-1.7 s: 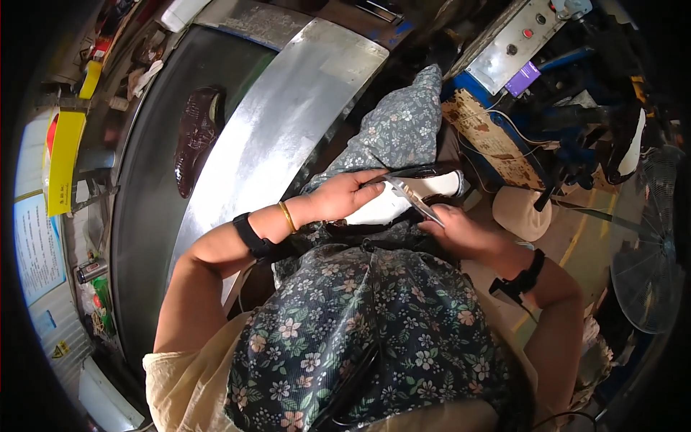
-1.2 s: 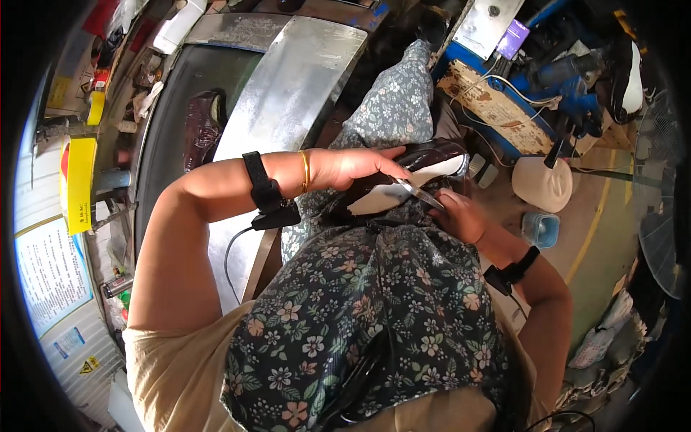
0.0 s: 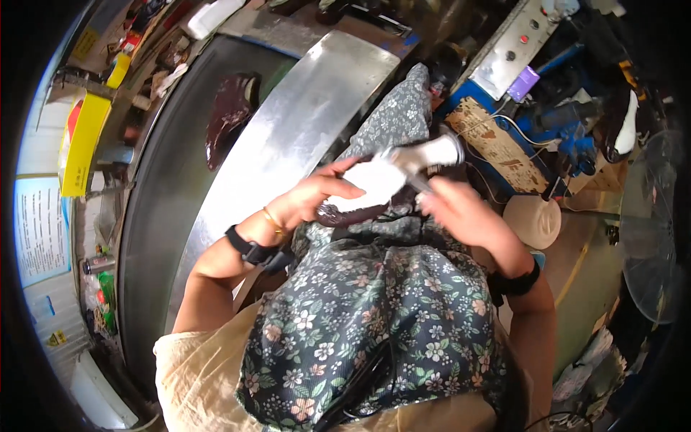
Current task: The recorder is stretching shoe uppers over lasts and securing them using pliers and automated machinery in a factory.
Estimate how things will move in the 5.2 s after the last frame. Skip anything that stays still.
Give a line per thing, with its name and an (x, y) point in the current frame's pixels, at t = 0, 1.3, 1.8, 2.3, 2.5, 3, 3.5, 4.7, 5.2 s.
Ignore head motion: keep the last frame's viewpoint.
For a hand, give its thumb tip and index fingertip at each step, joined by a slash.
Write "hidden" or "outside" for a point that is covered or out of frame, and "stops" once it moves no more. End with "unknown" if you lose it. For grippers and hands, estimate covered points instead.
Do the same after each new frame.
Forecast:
metal lasting pliers: (410, 175) (343, 83) stops
dark brown lasted shoe with white insole: (387, 180) (321, 107) (321, 107) (321, 107) (288, 82) (293, 91) (372, 73) (426, 191) (647, 131)
dark brown lasted shoe with white insole: (623, 124) (625, 116) (423, 136) (412, 187) (411, 137) (358, 14) (399, 20) stops
left hand: (368, 197)/(376, 164) (404, 160)/(411, 156) (404, 81)/(416, 87) (389, 157)/(398, 125) (312, 117)/(312, 105) (295, 87)/(271, 73) (319, 61)/(336, 62) (340, 126)/(336, 114) (371, 130)/(371, 121)
right hand: (427, 201)/(434, 202) (600, 131)/(626, 130) (473, 152)/(471, 111) (436, 197)/(430, 175) (466, 160)/(455, 140) (336, 42)/(350, 29) (361, 99)/(374, 56) (405, 225)/(424, 169) (627, 137)/(645, 125)

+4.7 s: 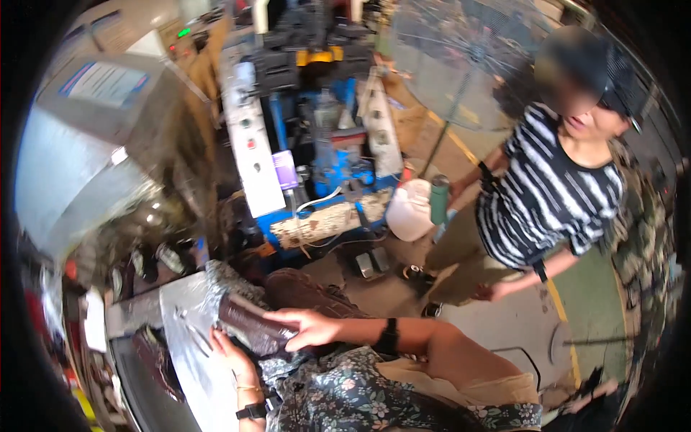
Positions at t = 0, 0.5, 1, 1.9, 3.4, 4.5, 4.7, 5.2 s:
dark brown lasted shoe with white insole: (262, 327) (335, 81) (330, 92) (321, 83) (331, 107) stops
dark brown lasted shoe with white insole: (159, 362) (159, 362) (159, 362) (159, 362) (168, 349) (261, 338) (256, 329) (262, 332)
left hand: (217, 333)/(212, 328) (239, 315)/(234, 310) (240, 314)/(235, 310) (238, 315)/(237, 312) (186, 380)/(182, 367) (234, 322)/(209, 309) (230, 316)/(207, 300) (212, 298)/(227, 299)
right hand: (291, 349)/(263, 313) (339, 106)/(339, 76) (335, 115)/(331, 88) (317, 109)/(321, 82) (248, 311)/(234, 288) (227, 326)/(213, 315) (242, 323)/(230, 298) (238, 329)/(219, 300)

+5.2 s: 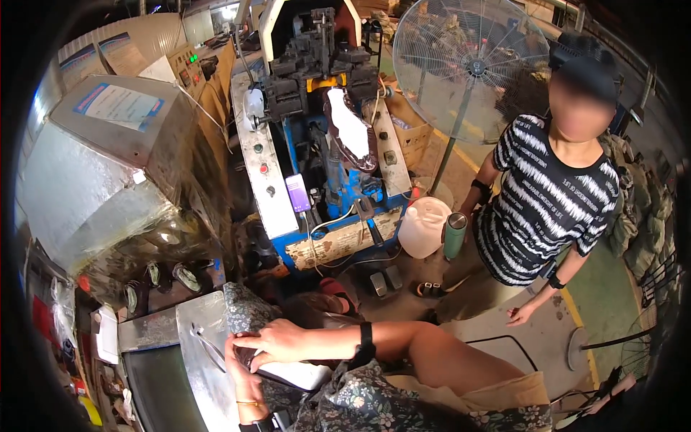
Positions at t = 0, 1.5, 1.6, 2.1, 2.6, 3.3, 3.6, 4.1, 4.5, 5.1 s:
dark brown lasted shoe with white insole: (350, 127) (350, 127) (350, 127) (350, 127) (350, 127) (350, 127) (350, 127) (331, 127) (237, 359) (249, 293)
dark brown lasted shoe with white insole: (283, 368) (279, 355) (281, 355) (264, 362) (264, 361) (269, 356) (220, 380) (212, 369) (197, 371) (211, 367)
left hand: (228, 334)/(243, 335) (250, 335)/(242, 321) (248, 337)/(245, 318) (248, 347)/(248, 352) (217, 322)/(242, 322) (287, 379)/(262, 359) (231, 398)/(209, 382) (258, 384)/(241, 370) (200, 344)/(224, 321) (225, 394)/(211, 390)
right hand: (259, 367)/(236, 338) (270, 342)/(276, 333) (272, 344)/(275, 330) (261, 345)/(268, 326) (255, 322)/(264, 316) (236, 301)/(238, 311) (274, 214)/(274, 209) (337, 169)/(336, 135) (281, 343)/(254, 298) (268, 276)/(262, 268)

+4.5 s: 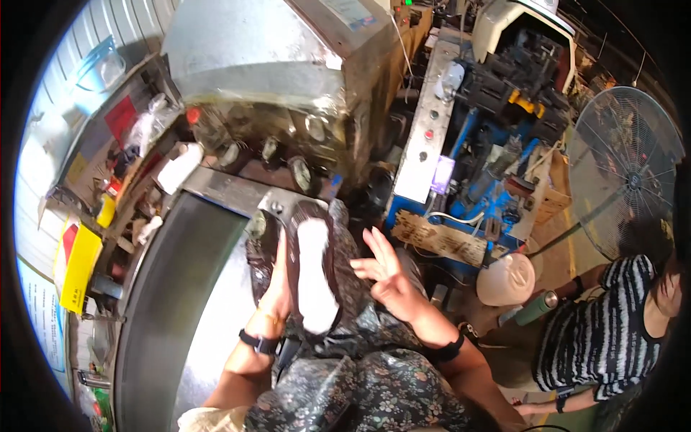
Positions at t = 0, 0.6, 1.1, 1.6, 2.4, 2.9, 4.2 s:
dark brown lasted shoe with white insole: (313, 270) (363, 226) (284, 167) stops
dark brown lasted shoe with white insole: (262, 254) (266, 257) (266, 257) (363, 211) (530, 146) (530, 139) (531, 119)
left hand: (290, 235)/(324, 231) (260, 287)/(248, 275) (277, 268)/(242, 246) (333, 288)/(312, 236) (331, 324)/(331, 303) (334, 326)/(334, 306) (329, 303)/(328, 295)
right hand: (379, 286)/(376, 233) (389, 224)/(386, 213) (297, 196)/(306, 175) (376, 251)/(383, 206) (510, 172)/(523, 143) (509, 163)/(523, 135) (514, 130)/(525, 108)

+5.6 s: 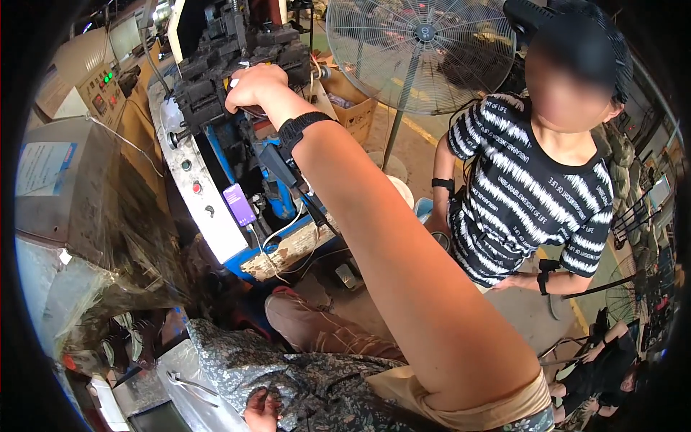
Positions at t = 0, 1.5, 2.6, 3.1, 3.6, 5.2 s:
dark brown lasted shoe with white insole: (246, 89) (262, 126) (261, 128) (261, 129) (262, 127) outside
left hand: (269, 398)/(264, 391) (264, 395)/(261, 387) (263, 396)/(260, 388) outside unknown
right hand: (235, 111)/(242, 85) (268, 166)/(265, 122) (268, 168)/(265, 125) (269, 166)/(265, 122) (268, 165)/(265, 121) (239, 393)/(240, 395)

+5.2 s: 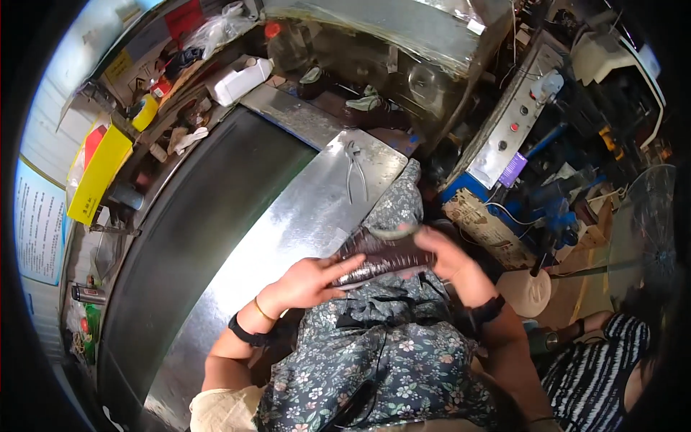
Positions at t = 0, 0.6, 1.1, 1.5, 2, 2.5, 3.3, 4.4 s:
dark brown lasted shoe with white insole: (383, 257) (369, 220) (387, 234) (394, 237) (436, 208) (404, 114) (406, 128) (406, 128)
left hand: (340, 295)/(360, 256) (347, 195)/(362, 193) (378, 220)/(376, 208) (372, 227)/(373, 213) (352, 239)/(358, 229) (339, 261)/(340, 248) (398, 269)/(410, 254) (457, 236)/(469, 223)
right hand: (420, 233)/(400, 230) (398, 296)/(405, 258) (403, 306)/(417, 260) (412, 308)/(423, 258) (455, 240)/(453, 205) (373, 137)/(404, 120) (491, 263)/(492, 266) (501, 287)/(505, 294)

